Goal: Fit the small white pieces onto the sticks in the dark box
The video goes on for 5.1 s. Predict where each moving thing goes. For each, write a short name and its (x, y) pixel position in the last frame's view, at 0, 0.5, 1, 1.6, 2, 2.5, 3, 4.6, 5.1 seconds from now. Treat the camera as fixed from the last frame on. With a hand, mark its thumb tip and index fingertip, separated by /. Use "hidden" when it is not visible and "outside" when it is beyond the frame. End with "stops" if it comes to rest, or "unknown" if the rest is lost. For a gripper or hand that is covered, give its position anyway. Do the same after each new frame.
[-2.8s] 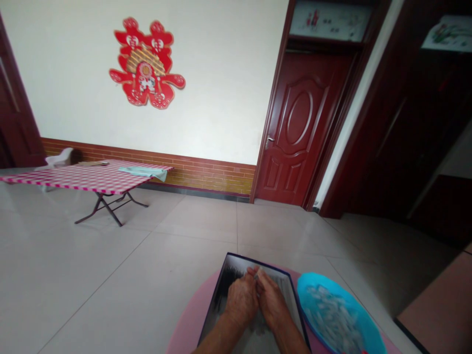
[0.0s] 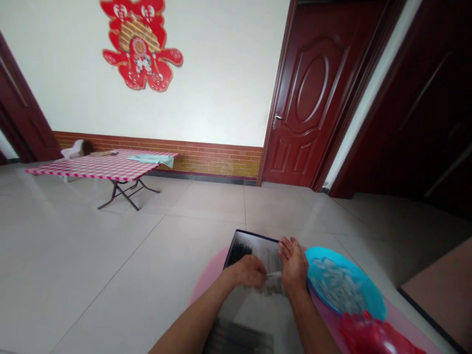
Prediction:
clear plastic pen tube: hidden hidden hidden hidden hidden hidden (253, 251) (236, 225) (235, 228)
left hand: (260, 280)/(264, 288) (246, 320)/(249, 322) (255, 285)/(257, 291) (248, 239)/(251, 240) (246, 237)/(250, 239) (249, 239)/(253, 240) (249, 239)/(253, 239) (238, 225)/(239, 221) (237, 227)/(237, 223)
right hand: (294, 241)/(289, 237) (280, 239)/(276, 236) (279, 243)/(277, 239) (256, 276)/(252, 266) (266, 284)/(252, 270) (268, 278)/(253, 268) (263, 261)/(254, 255) (249, 269)/(243, 270) unknown

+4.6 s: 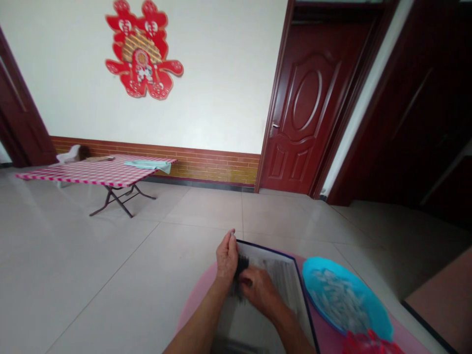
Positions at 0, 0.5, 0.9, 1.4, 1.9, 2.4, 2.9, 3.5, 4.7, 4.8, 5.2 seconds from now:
clear plastic pen tube: (232, 234) (231, 237) (231, 236) (234, 240) (256, 257) (260, 262) (261, 258) stops
thin black refill stick: hidden hidden hidden (252, 252) (278, 256) (277, 259) (270, 255) (264, 256) hidden hidden hidden
left hand: (234, 234)/(235, 230) (233, 236)/(233, 232) (233, 237)/(233, 233) (236, 237)/(239, 237) (259, 259)/(264, 254) (263, 266)/(267, 261) (261, 263)/(268, 257) (259, 262)/(266, 254) stops

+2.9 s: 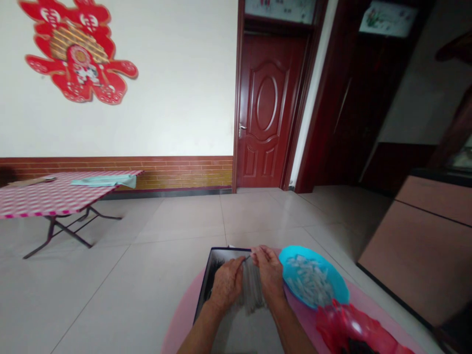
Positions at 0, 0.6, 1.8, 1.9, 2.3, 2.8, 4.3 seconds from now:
small white cap: hidden hidden hidden hidden (271, 249) (248, 251) (243, 259)
right hand: (256, 246)/(257, 248) (247, 253)/(241, 257) unknown

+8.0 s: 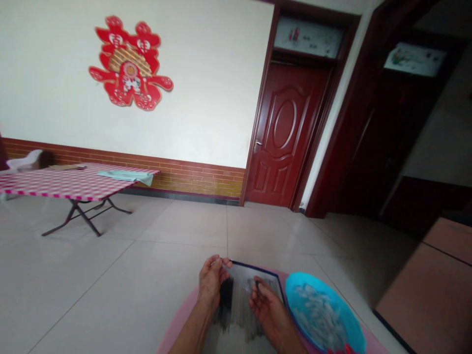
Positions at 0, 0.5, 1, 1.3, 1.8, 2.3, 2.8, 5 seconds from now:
clear plastic pen tube: (222, 263) (223, 265) (239, 274) (248, 284) (250, 285) (250, 286) (248, 287) (256, 285)
left hand: (223, 258)/(219, 258) (221, 256)/(217, 257) (244, 272)/(244, 269) (254, 287)/(255, 279) (257, 289)/(258, 289) (256, 290)/(258, 289) (250, 292)/(254, 298) (264, 285)/(264, 298)

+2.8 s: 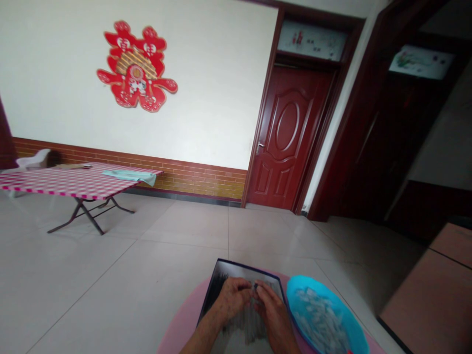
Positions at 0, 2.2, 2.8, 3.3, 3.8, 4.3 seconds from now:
left hand: (252, 293)/(255, 300) (265, 286)/(265, 300) (261, 290)/(259, 304) stops

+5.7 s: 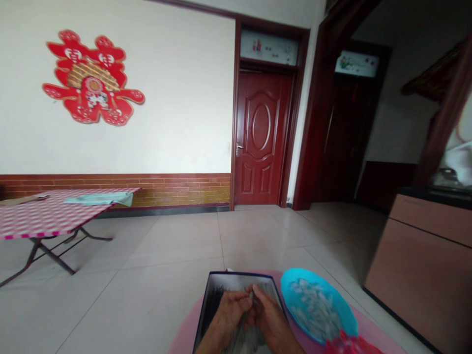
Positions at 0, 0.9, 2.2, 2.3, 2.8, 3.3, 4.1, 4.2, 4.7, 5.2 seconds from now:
clear plastic pen tube: (250, 296) (249, 296) (253, 299) (248, 293) (232, 279) (226, 278) (239, 281) stops
small white cap: hidden hidden hidden hidden hidden hidden hidden hidden (258, 262) (245, 273)
left hand: (255, 297)/(255, 314) (254, 295)/(255, 313) (258, 310)/(260, 303) (255, 303)/(256, 291) (245, 283)/(245, 281) (233, 277)/(228, 267) (246, 279)/(245, 285) (246, 280)/(247, 288) (244, 279)/(246, 289) (243, 280)/(246, 273)

